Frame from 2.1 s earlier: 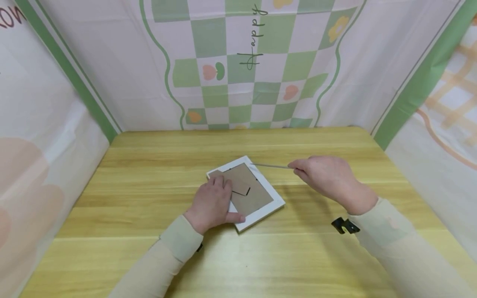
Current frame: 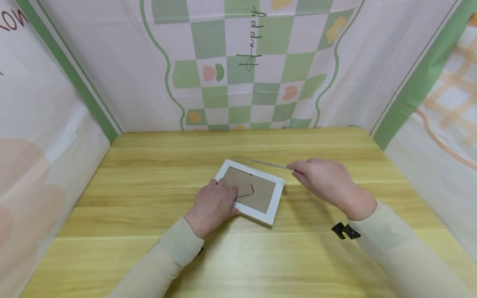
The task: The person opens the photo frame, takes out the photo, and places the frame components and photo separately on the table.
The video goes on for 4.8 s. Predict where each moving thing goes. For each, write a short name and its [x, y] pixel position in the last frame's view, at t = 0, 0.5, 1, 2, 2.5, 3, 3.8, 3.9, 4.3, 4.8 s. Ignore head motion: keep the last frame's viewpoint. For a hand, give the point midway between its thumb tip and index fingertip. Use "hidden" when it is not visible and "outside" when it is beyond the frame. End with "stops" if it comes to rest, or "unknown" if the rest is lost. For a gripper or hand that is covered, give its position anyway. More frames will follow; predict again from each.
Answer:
screwdriver with black and yellow handle: [292, 170] [292, 172] [288, 177] [284, 183] [281, 187] [281, 183] [283, 167] [283, 170] [282, 181] [280, 186]
left hand: [246, 205] [248, 205] [249, 202] [237, 191] stops
right hand: [301, 172] [302, 174] [299, 180] [294, 186] [291, 191] [290, 185] [291, 169] [292, 171] [292, 182] [295, 189]

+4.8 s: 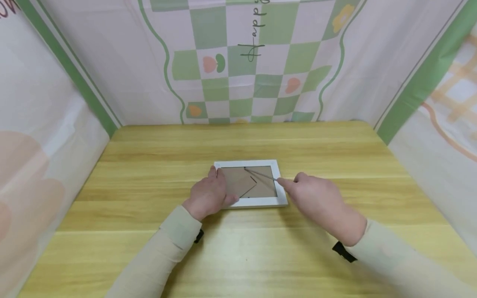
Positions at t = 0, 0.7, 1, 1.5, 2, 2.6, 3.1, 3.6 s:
screwdriver with black and yellow handle: [282, 182] [283, 172] [283, 160] [284, 152] [293, 168] [283, 181] [286, 173] [285, 160]
right hand: [297, 185] [292, 174] [291, 162] [292, 153] [301, 170] [299, 182] [295, 176] [292, 163]

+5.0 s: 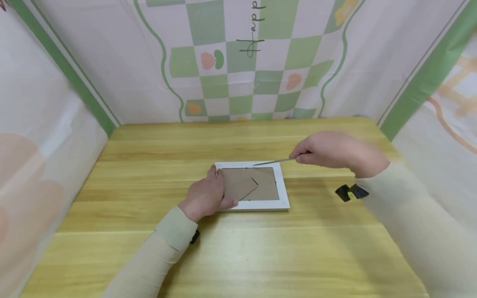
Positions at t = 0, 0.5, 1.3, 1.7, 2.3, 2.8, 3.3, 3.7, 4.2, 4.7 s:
screwdriver with black and yellow handle: [294, 158] [288, 162] [284, 151] [288, 158] [301, 150] [308, 150] [315, 151] [320, 156] [318, 163] [319, 167]
right hand: [302, 161] [296, 165] [292, 151] [296, 158] [309, 152] [316, 149] [326, 152] [335, 163] [335, 173] [334, 175]

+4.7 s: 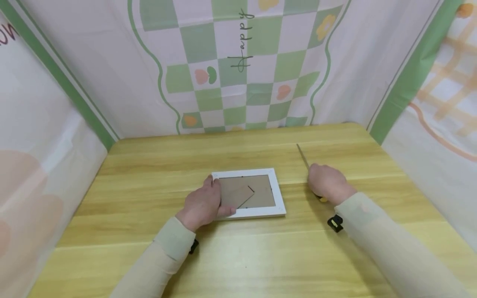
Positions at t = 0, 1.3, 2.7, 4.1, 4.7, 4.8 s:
left hand: [236, 195] [244, 185] [243, 195] [246, 208] [251, 209] [252, 212]
right hand: [325, 178] [273, 235] [290, 216] [292, 197] [291, 191] [291, 191]

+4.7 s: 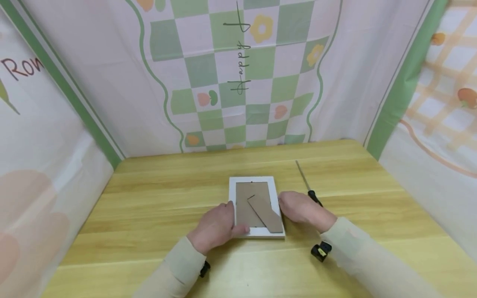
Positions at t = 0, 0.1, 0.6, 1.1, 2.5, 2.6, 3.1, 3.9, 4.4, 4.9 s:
white photo frame: [254, 205] [255, 206] [254, 204] [255, 201] [243, 191] [243, 191] [241, 184] [231, 195] [232, 199] [233, 201]
left hand: [250, 222] [251, 224] [251, 228] [253, 227] [262, 213] [259, 206] [243, 189] [238, 186] [236, 184] [234, 185]
right hand: [290, 204] [289, 204] [283, 204] [280, 196] [257, 192] [256, 192] [249, 182] [252, 203] [248, 211] [253, 210]

